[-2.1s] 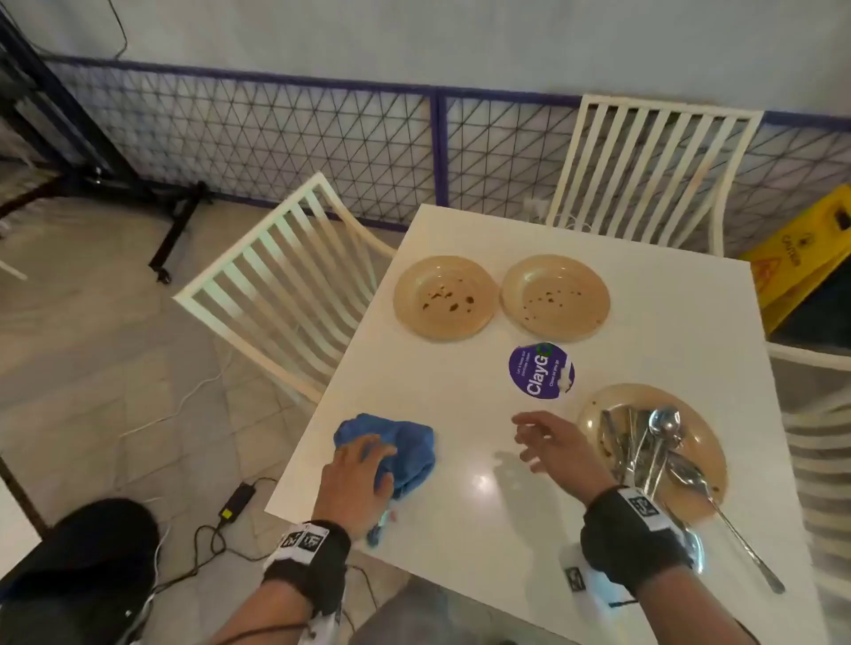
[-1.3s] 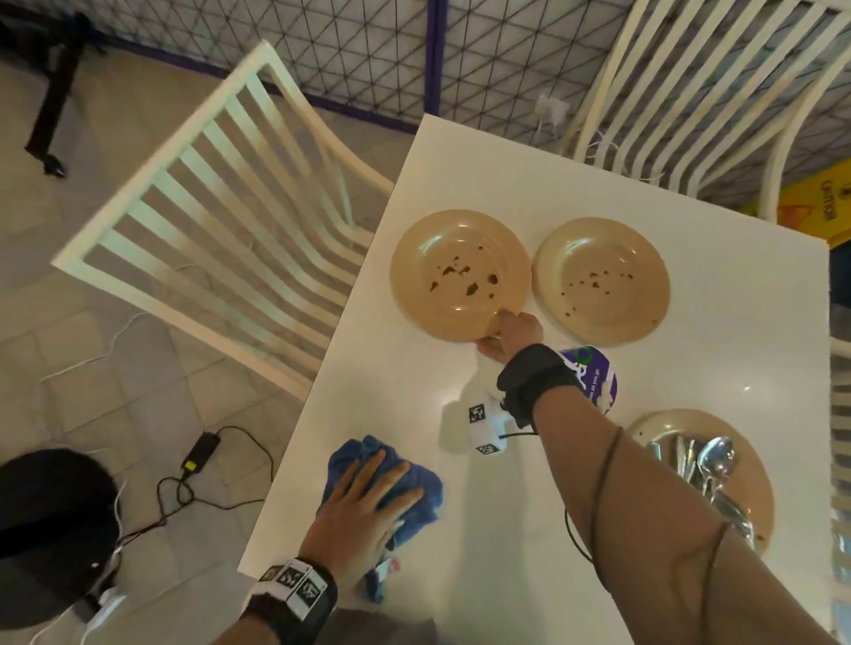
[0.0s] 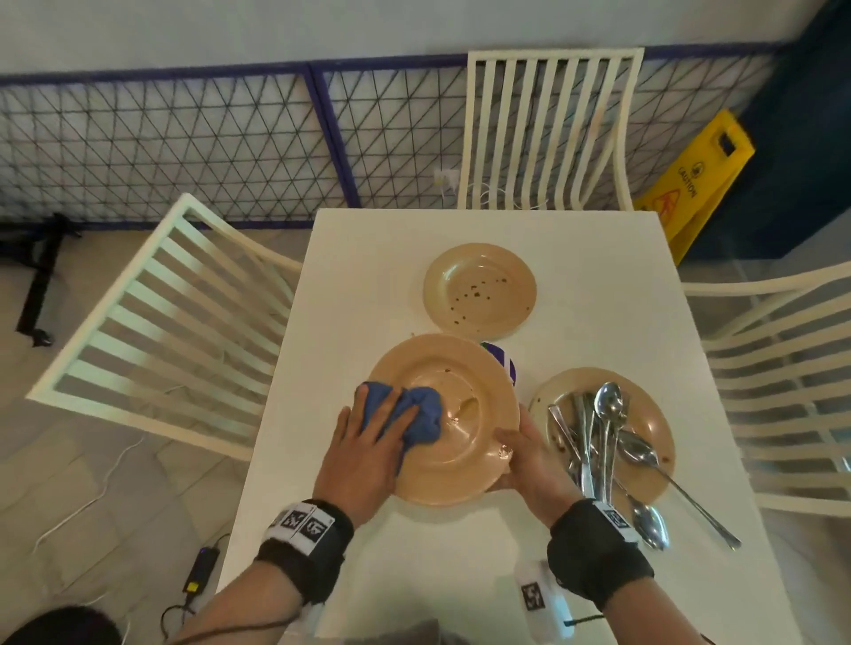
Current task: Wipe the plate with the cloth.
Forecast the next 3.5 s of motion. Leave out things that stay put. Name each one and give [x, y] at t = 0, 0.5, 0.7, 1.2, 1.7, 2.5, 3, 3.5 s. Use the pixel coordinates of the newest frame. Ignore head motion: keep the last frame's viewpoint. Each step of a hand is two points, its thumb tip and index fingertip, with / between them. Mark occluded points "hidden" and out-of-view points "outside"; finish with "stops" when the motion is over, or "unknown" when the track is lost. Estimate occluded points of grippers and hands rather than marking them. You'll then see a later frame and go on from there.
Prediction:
blue cloth: [406, 412] [496, 445] [459, 387] [481, 404] [514, 440] [592, 453] [578, 445] [563, 437]
tan plate: [441, 419] [529, 428] [528, 464] [582, 459] [614, 450] [586, 443] [596, 440] [566, 432]
left hand: [398, 451]/[406, 414] [479, 485]/[505, 439] [458, 421]/[463, 369] [466, 447]/[481, 390] [492, 483]/[524, 431] [615, 469]/[627, 432] [586, 483]/[617, 426] [575, 466]/[601, 403]
right hand: [495, 432]/[488, 395] [577, 417]/[559, 394] [565, 437]/[548, 412] [609, 418]/[581, 406] [645, 411]/[614, 404] [642, 407]/[588, 408] [644, 400]/[591, 400] [622, 395]/[588, 383]

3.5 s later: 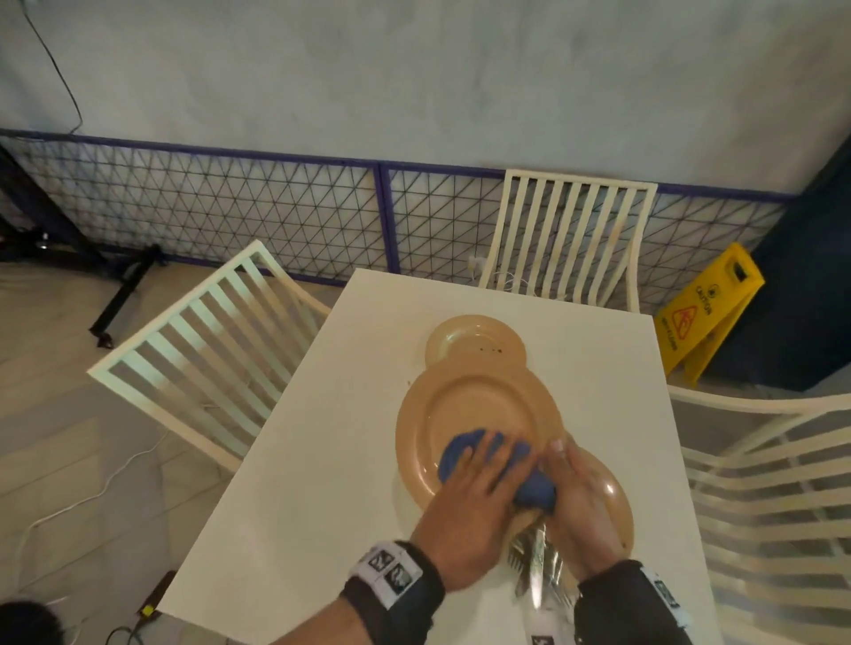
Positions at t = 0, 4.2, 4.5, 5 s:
blue cloth: [495, 468] [285, 425] [280, 405] [315, 436]
tan plate: [480, 446] [372, 442] [363, 454] [367, 464]
left hand: [505, 501]/[531, 444] [287, 402]/[304, 401] [281, 398]/[289, 388] [312, 434]/[323, 422]
right hand: [552, 442]/[528, 430] [413, 445]/[423, 451] [415, 465]/[422, 463] [449, 442]/[448, 453]

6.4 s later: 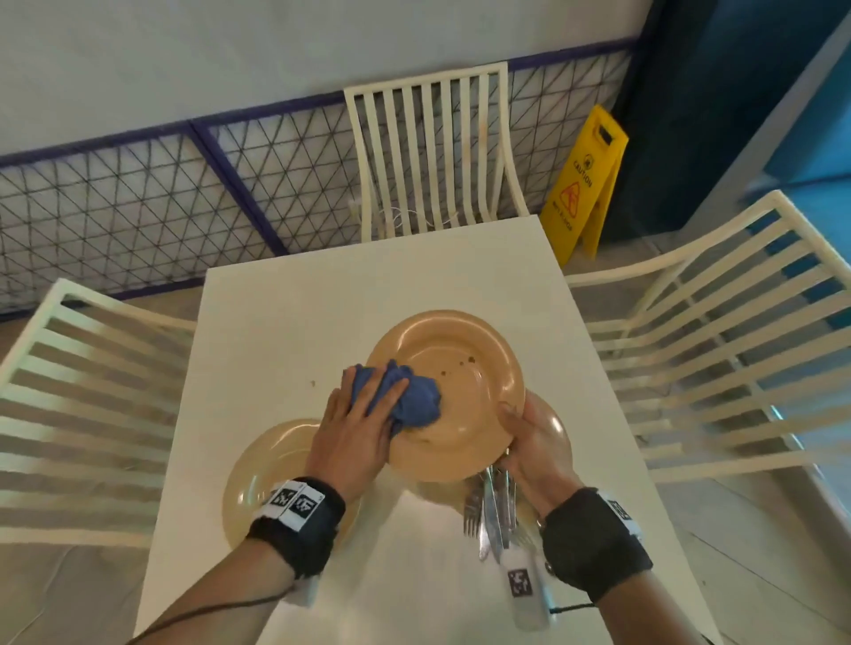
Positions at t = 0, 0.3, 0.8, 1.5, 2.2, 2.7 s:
blue cloth: [402, 398] [436, 401] [429, 414] [441, 445] [389, 403] [360, 425]
tan plate: [444, 395] [432, 394] [430, 418] [482, 429] [449, 457] [455, 445]
left hand: [391, 423]/[399, 385] [467, 426]/[471, 376] [479, 430]/[486, 369] [450, 478]/[487, 428] [430, 398]/[426, 339] [357, 396]/[365, 359]
right hand: [500, 404]/[491, 381] [496, 409]/[482, 382] [504, 422]/[486, 397] [570, 403]/[536, 387] [523, 420]/[493, 408] [523, 439]/[503, 416]

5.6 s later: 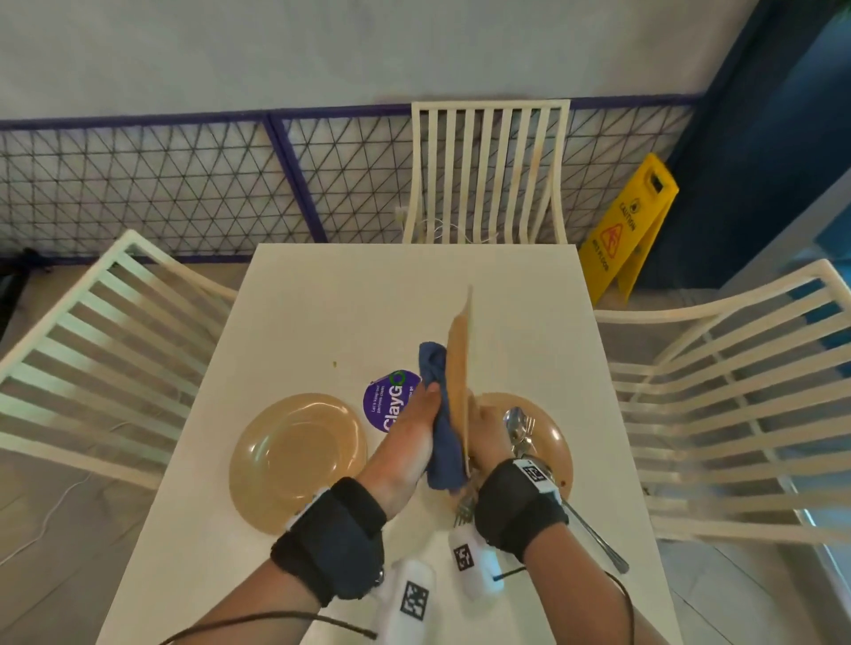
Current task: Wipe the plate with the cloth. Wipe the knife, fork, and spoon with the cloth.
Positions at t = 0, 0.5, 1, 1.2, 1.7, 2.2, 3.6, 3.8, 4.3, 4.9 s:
blue cloth: [440, 419] [346, 368] [327, 401] [327, 407] [352, 451] [343, 505] [365, 473] [401, 483] [433, 465] [449, 463]
steel table knife: hidden [479, 498] [479, 498] [479, 498] [479, 498] [487, 492] [435, 472] [403, 461] [443, 499] [448, 520]
left hand: [439, 376]/[452, 375] [334, 336]/[349, 326] [320, 376]/[331, 362] [319, 383]/[332, 371] [345, 417]/[361, 407] [340, 466]/[355, 446] [358, 429]/[383, 427] [413, 450]/[419, 435] [446, 443]/[455, 431] [468, 480]/[470, 465]

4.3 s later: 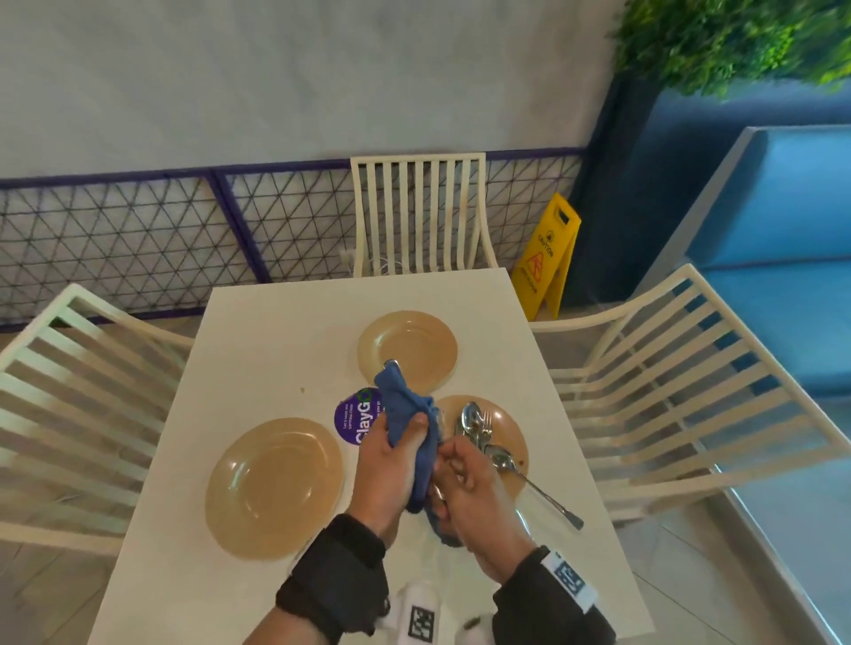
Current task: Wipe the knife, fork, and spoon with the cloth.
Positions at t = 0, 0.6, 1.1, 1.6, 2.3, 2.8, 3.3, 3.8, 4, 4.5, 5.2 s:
blue cloth: [414, 436] [427, 430] [407, 505] [389, 494] [274, 525] [221, 524] [234, 511] [297, 507] [324, 505] [417, 416] [453, 376]
steel table knife: [425, 459] [432, 476] [443, 444] [418, 441] [385, 471] [374, 520] [383, 536] stops
steel spoon: [471, 426] [471, 426] [471, 426] [471, 426] [471, 426] [471, 426] [471, 426] [471, 426] [472, 445] [486, 427] [502, 410]
left hand: [423, 414]/[428, 407] [444, 441]/[444, 431] [426, 491]/[423, 490] [406, 482]/[407, 483] [290, 522]/[291, 518] [238, 518]/[241, 512] [251, 500]/[257, 487] [313, 492]/[319, 478] [338, 472]/[340, 447] [411, 396]/[416, 377] [455, 355]/[443, 339]
right hand: [434, 460]/[431, 468] [471, 411]/[457, 408] [478, 377]/[458, 384] [442, 380]/[425, 390] [406, 401]/[395, 408] [361, 456]/[367, 470] [403, 446]/[401, 454] [486, 480]/[482, 489] [490, 477]/[486, 485] [501, 461]/[491, 468] [516, 444]/[508, 463]

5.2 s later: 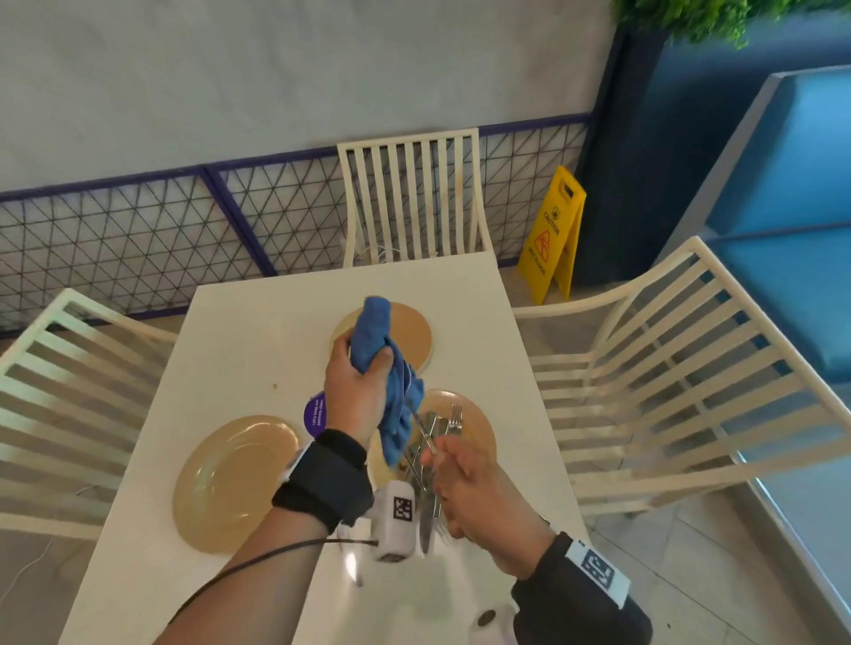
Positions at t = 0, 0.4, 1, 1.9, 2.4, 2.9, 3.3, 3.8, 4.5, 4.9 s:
blue cloth: [387, 376] [392, 365] [399, 425] [298, 525] [214, 549] [154, 573] [190, 553] [265, 543] [291, 537] [279, 532]
steel spoon: [414, 416] [416, 398] [411, 389] [327, 433] [317, 457] [300, 523] [303, 560] stops
left hand: [388, 353]/[376, 337] [386, 342]/[383, 344] [412, 394]/[414, 413] [319, 493]/[316, 512] [231, 534]/[234, 539] [171, 551]/[185, 535] [205, 535]/[216, 519] [278, 524]/[284, 504] [305, 520]/[310, 505] [294, 515]/[300, 501]
right hand: [438, 450]/[425, 472] [443, 431]/[428, 450] [422, 365]/[417, 382] [376, 387]/[367, 413] [363, 408]/[357, 412] [326, 478]/[326, 484] [385, 474]/[383, 474] [438, 489]/[439, 489] [435, 481]/[447, 478] [434, 481]/[466, 460]

